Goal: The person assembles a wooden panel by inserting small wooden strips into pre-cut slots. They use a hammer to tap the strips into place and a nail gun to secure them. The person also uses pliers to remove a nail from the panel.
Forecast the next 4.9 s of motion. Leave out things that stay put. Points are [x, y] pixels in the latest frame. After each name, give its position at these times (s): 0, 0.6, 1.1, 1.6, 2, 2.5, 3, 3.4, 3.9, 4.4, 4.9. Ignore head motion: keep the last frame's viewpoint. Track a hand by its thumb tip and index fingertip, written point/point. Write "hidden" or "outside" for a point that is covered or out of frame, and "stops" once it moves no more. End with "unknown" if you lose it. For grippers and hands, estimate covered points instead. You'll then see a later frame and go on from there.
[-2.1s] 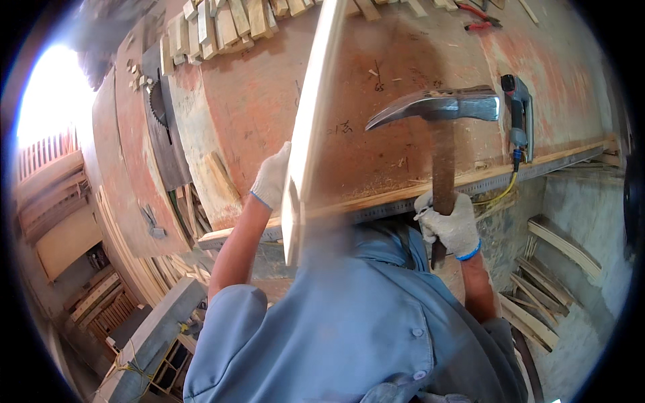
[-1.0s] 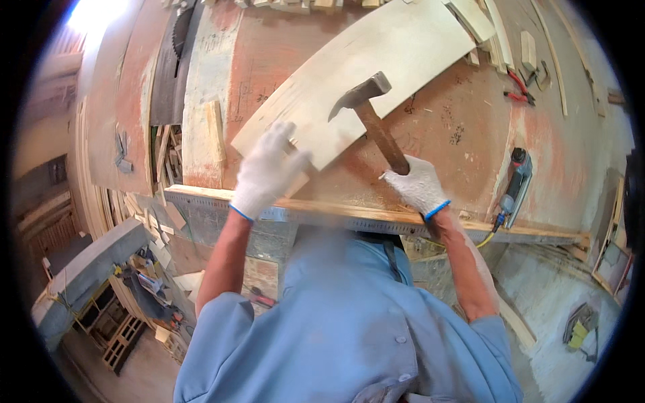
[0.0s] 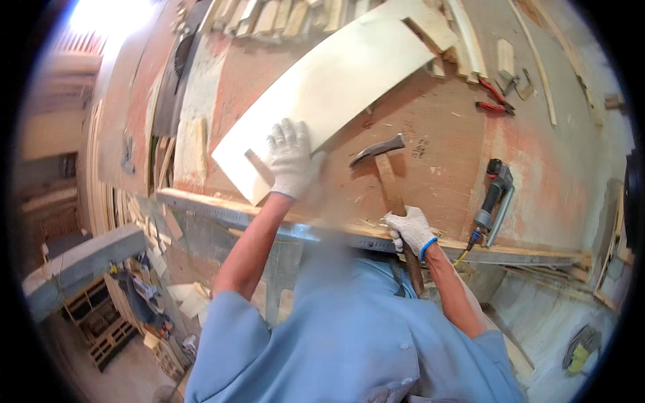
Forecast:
claw hammer with wooden handle: [391, 191] [396, 186] [455, 214] [422, 196] [402, 192] [361, 189] [358, 188] [395, 218] [366, 206] [336, 184] [376, 210]
pale curved slotted plywood panel: [328, 91] [353, 43] [401, 129] [362, 133] [337, 141] [346, 138] [343, 139] [334, 138] [335, 139] [353, 136] [344, 151]
curved slotted plywood panel with brown patch: hidden [351, 35] [403, 118] [364, 120] [336, 134] [345, 132] [343, 133] [333, 131] [333, 132] [354, 125] [343, 138]
left hand: [319, 152]/[299, 121] [261, 97]/[262, 86] [323, 136]/[325, 124] [254, 147]/[255, 134] [248, 159]/[249, 145] [249, 155]/[250, 142] [249, 154]/[250, 142] [249, 153]/[250, 141] [251, 152]/[251, 139] [253, 151]/[252, 139] [253, 170]/[252, 157]
right hand: [387, 217]/[390, 224] [386, 213]/[388, 217] [431, 246]/[429, 251] [389, 233]/[390, 235] [364, 231]/[365, 232] [334, 230]/[339, 233] [328, 231]/[332, 233] [327, 249]/[329, 243] [319, 242]/[322, 240] [309, 231]/[319, 228] [328, 251]/[342, 243]

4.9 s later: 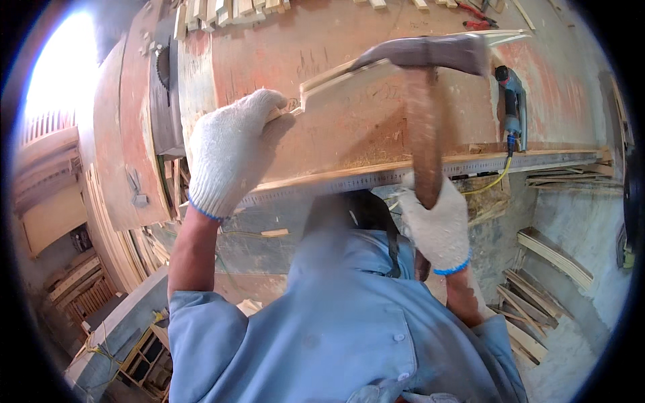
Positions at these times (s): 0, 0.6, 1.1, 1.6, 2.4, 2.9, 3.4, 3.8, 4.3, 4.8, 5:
claw hammer with wooden handle: [424, 126] [372, 109] [358, 83] [352, 77] [412, 130] [434, 124] [515, 82] [506, 77] [496, 87] [482, 71] [468, 85]
pale curved slotted plywood panel: [378, 73] [385, 60] [371, 53] [356, 59] [388, 50] [413, 55] [394, 66] [393, 64] [400, 67] [377, 62] [380, 79]
curved slotted plywood panel with brown patch: [373, 60] [385, 35] [370, 17] [368, 18] [365, 18] [398, 26] [379, 46] [375, 48] [389, 49] [365, 42] [367, 60]
left hand: [288, 120]/[283, 108] [287, 106]/[280, 99] [278, 91]/[271, 83] [270, 73]/[265, 59] [315, 62]/[298, 65] [349, 74]/[331, 73] [315, 89]/[305, 86] [317, 91]/[311, 84] [315, 88]/[312, 74] [313, 85]/[302, 79] [311, 107]/[298, 100]
right hand: [394, 183]/[401, 175] [374, 148]/[386, 150] [359, 116]/[369, 120] [346, 104]/[353, 111] [397, 161]/[400, 175] [428, 157]/[430, 165] [510, 110]/[512, 113] [505, 105]/[508, 105] [503, 110]/[510, 108] [506, 110]/[513, 105] [490, 119]/[491, 109]

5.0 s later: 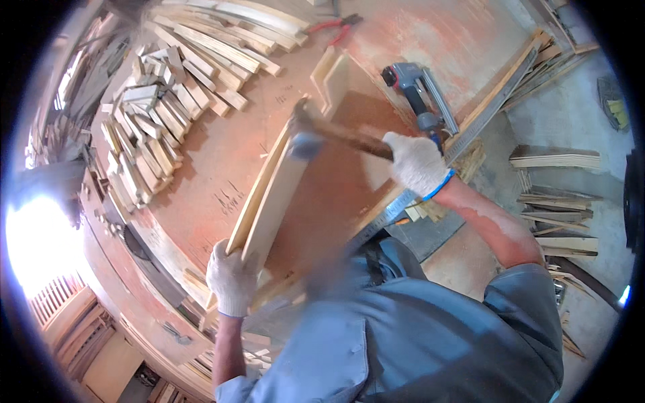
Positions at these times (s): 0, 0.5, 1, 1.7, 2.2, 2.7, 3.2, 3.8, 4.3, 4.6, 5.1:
claw hammer with wooden handle: [353, 139] [317, 135] [329, 133] [360, 155] [358, 145] [324, 130] [339, 129] [300, 108] [297, 123] [341, 110] [404, 112]
pale curved slotted plywood panel: [279, 191] [271, 185] [271, 191] [288, 201] [285, 194] [271, 182] [281, 187] [265, 175] [270, 178] [278, 173] [269, 180]
curved slotted plywood panel with brown patch: [259, 184] [240, 175] [243, 178] [275, 192] [270, 186] [242, 172] [257, 189] [226, 166] [236, 156] [242, 166] [242, 166]
left hand: [246, 259]/[235, 258] [239, 250]/[226, 242] [243, 249]/[230, 239] [264, 261]/[254, 258] [260, 259]/[248, 252] [241, 247]/[231, 236] [255, 254]/[244, 250] [231, 232]/[222, 217] [234, 217]/[226, 207] [241, 228]/[233, 218] [223, 256]/[215, 246]
right hand: [391, 156]/[387, 145] [358, 146]/[357, 140] [362, 149]/[359, 140] [398, 174]/[396, 158] [391, 159]/[391, 152] [355, 139]/[353, 134] [383, 153]/[386, 143] [335, 124]/[339, 121] [315, 145]/[324, 142] [347, 138]/[357, 140] [390, 151]/[391, 157]

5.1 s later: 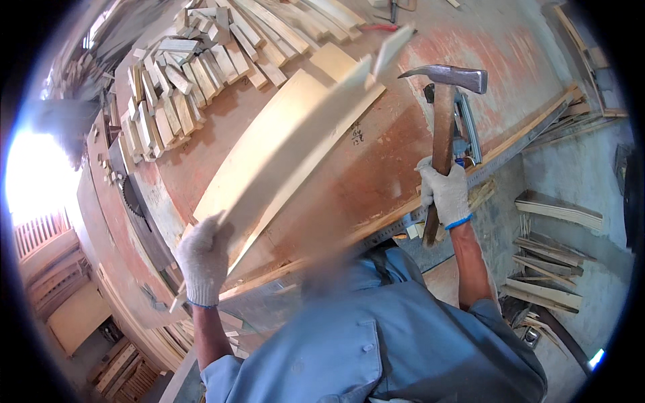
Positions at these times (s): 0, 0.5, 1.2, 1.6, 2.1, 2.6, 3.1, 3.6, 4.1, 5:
claw hammer with wooden handle: [442, 131] [446, 174] [445, 195] [431, 196] [481, 109] [478, 122] stops
red-handled pliers: [385, 27] [385, 27] [385, 27] [385, 27] [385, 27] [385, 27] [419, 50] [465, 98] [405, 169] [435, 180]
pale curved slotted plywood panel: [297, 161] [308, 172] [328, 203] [319, 187] [325, 184] [311, 199] [291, 224] [287, 217] [280, 214] [275, 207]
left hand: [229, 228]/[223, 216] [279, 244]/[285, 222] [315, 264]/[314, 242] [297, 252]/[299, 230] [297, 252]/[300, 232] [274, 267]/[278, 247] [251, 292]/[249, 270] [242, 291]/[241, 270] [238, 287]/[235, 268] [238, 286]/[235, 268]
right hand: [422, 165]/[421, 171] [439, 203]/[440, 209] [438, 228]/[441, 235] [431, 226]/[433, 231] [480, 122]/[490, 116] [376, 49]/[387, 45] [435, 60]/[442, 55] [465, 129]/[457, 127] [405, 196]/[396, 198] [399, 199]/[389, 207]

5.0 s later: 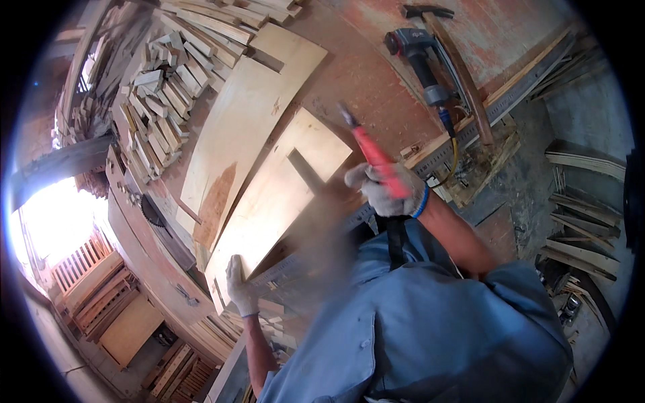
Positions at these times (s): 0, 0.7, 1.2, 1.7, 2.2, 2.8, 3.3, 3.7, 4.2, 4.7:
red-handled pliers: [368, 146] [356, 160] [353, 158] [354, 159] [340, 151] [355, 161] [355, 131] [328, 126] [329, 126] [319, 94]
pale curved slotted plywood panel: [267, 196] [267, 201] [268, 202] [271, 203] [273, 204] [273, 204] [275, 203] [277, 208] stops
left hand: [241, 275]/[237, 258] [244, 276]/[238, 258] [243, 275]/[237, 257] [245, 273]/[238, 258] [246, 274]/[240, 257] [246, 274]/[239, 258] [250, 275]/[239, 258] [251, 275]/[242, 258] [258, 271]/[245, 256] [264, 274]/[250, 256]
right hand: [363, 171]/[350, 183] [378, 157]/[378, 148] [360, 152]/[360, 154] [356, 156]/[351, 157] [359, 138]/[352, 145] [395, 143]/[353, 155] [394, 150]/[386, 138] [380, 118]/[363, 100] [383, 120]/[376, 110] [371, 113]/[365, 111]

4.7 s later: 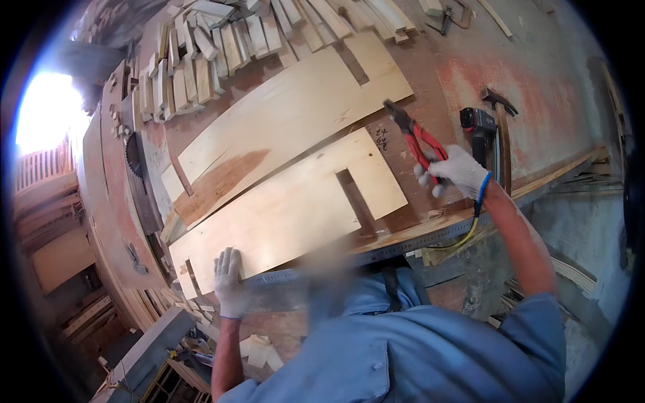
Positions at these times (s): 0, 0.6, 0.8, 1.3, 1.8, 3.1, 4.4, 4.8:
red-handled pliers: [415, 136] [404, 141] [405, 142] [407, 150] [405, 154] [426, 215] [389, 139] [399, 135]
curved slotted plywood panel with brown patch: [282, 121] [294, 112] [295, 110] [310, 108] [326, 127] [349, 174] [329, 128] [323, 124]
left hand: [243, 273]/[235, 250] [241, 120]/[237, 104] [239, 116]/[233, 117] [245, 134]/[235, 133] [267, 159]/[265, 152] [308, 230]/[326, 201] [270, 154]/[272, 141] [266, 148]/[267, 139]
right hand: [430, 169]/[421, 162] [405, 175]/[406, 163] [405, 175]/[404, 164] [404, 179]/[405, 172] [400, 193]/[399, 178] [423, 245]/[423, 231] [370, 175]/[357, 163] [396, 162]/[367, 145]

